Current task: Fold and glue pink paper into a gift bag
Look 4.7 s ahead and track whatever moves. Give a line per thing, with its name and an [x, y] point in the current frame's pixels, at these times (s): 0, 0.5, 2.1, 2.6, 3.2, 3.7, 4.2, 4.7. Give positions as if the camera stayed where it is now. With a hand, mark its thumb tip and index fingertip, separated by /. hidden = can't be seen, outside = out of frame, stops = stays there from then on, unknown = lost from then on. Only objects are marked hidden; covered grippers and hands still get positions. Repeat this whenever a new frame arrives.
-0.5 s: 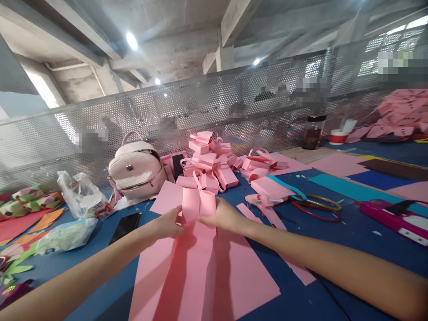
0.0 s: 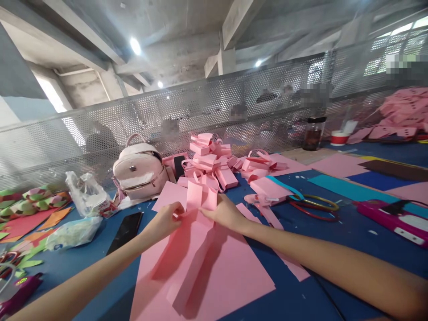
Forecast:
folded pink paper sheet: [191, 243] [190, 244] [186, 207] [197, 189] [200, 198] [188, 236] [191, 241] [196, 241]
left hand: [179, 219]/[184, 216] [181, 222]/[184, 225] [146, 223]/[147, 217] [202, 233]/[204, 212] [184, 218]/[169, 191] [172, 212]/[177, 223] [178, 223]/[183, 235] [184, 220]/[185, 236]

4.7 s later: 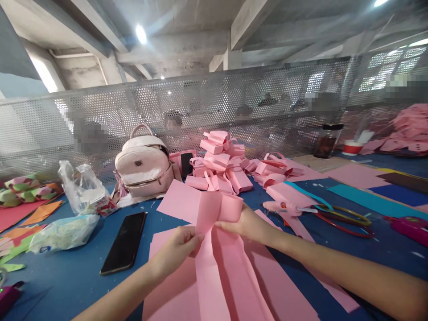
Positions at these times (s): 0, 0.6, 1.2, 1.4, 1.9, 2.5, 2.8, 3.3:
folded pink paper sheet: [224, 259] [224, 267] [227, 269] [227, 268] [235, 268] [237, 269] [234, 274] [223, 279]
left hand: [210, 232]/[207, 251] [212, 236]/[207, 253] [210, 251]/[222, 243] [208, 252]/[221, 240] [207, 256]/[216, 227] [208, 252]/[220, 237] [209, 238]/[211, 262] [197, 239]/[203, 262]
right hand: [213, 222]/[210, 211] [210, 231]/[213, 238] [209, 237]/[208, 246] [209, 237]/[207, 245] [215, 226]/[208, 233] [225, 223]/[210, 228] [217, 219]/[211, 237] [208, 224]/[201, 238]

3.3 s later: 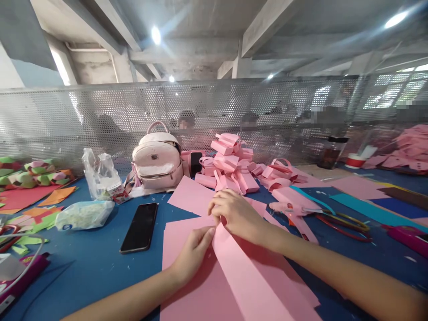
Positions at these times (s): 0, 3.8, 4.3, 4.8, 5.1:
folded pink paper sheet: [241, 260] [238, 230] [227, 214] [218, 211] [217, 210]
left hand: [219, 225]/[221, 246] [223, 252]/[217, 210] [212, 238]/[227, 222] [208, 226]/[222, 222] [208, 227]/[221, 225]

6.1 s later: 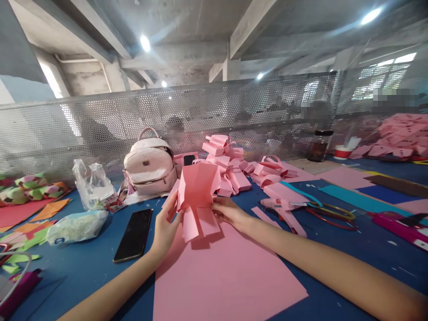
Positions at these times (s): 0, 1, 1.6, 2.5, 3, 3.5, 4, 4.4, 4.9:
folded pink paper sheet: [199, 201] [191, 216] [200, 236] [212, 235] [225, 247] [224, 244] [223, 242] [223, 241] [217, 239]
left hand: [184, 208]/[178, 191] [182, 209]/[181, 209] [183, 199]/[191, 202] [209, 177]/[220, 170] [218, 209]/[232, 187] [202, 202]/[197, 172] [199, 224]/[207, 219] [198, 216]/[201, 234] [194, 213]/[190, 234]
right hand: [207, 201]/[205, 201] [203, 217]/[199, 214] [200, 208]/[197, 201] [210, 183]/[199, 187] [214, 216]/[208, 214] unknown

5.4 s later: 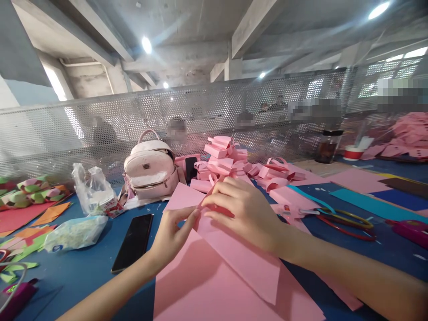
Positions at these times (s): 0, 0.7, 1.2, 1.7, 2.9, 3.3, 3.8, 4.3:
folded pink paper sheet: [231, 245] [239, 255] [241, 252] [242, 254] [198, 208] [200, 215] [201, 228] [202, 228]
left hand: [200, 210]/[191, 232] [204, 220]/[213, 211] [205, 219]/[212, 213] [202, 217]/[211, 224] [136, 178]/[152, 168] [212, 256]/[198, 232] [205, 266]/[215, 258] [213, 280]/[225, 266]
right hand: [205, 209]/[207, 210] [204, 208]/[211, 212] [209, 205]/[214, 209] [207, 211]/[214, 217] [223, 202]/[225, 203] [217, 232]/[216, 231] [221, 253]/[231, 273] [232, 247]/[236, 246]

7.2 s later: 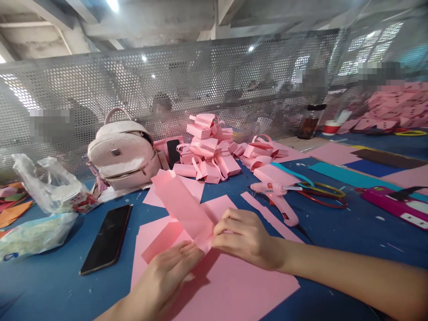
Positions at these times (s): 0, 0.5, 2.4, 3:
folded pink paper sheet: [182, 223] [185, 227] [185, 217] [185, 211]
pink hot glue gun: [273, 194] [273, 194] [284, 185] [230, 231]
left hand: [194, 273]/[213, 248] [197, 285]/[207, 249] [192, 301]/[203, 246] [190, 272]/[198, 234]
right hand: [214, 239]/[213, 245] [216, 236]/[214, 236] [279, 197]/[271, 191] [234, 243]/[222, 236]

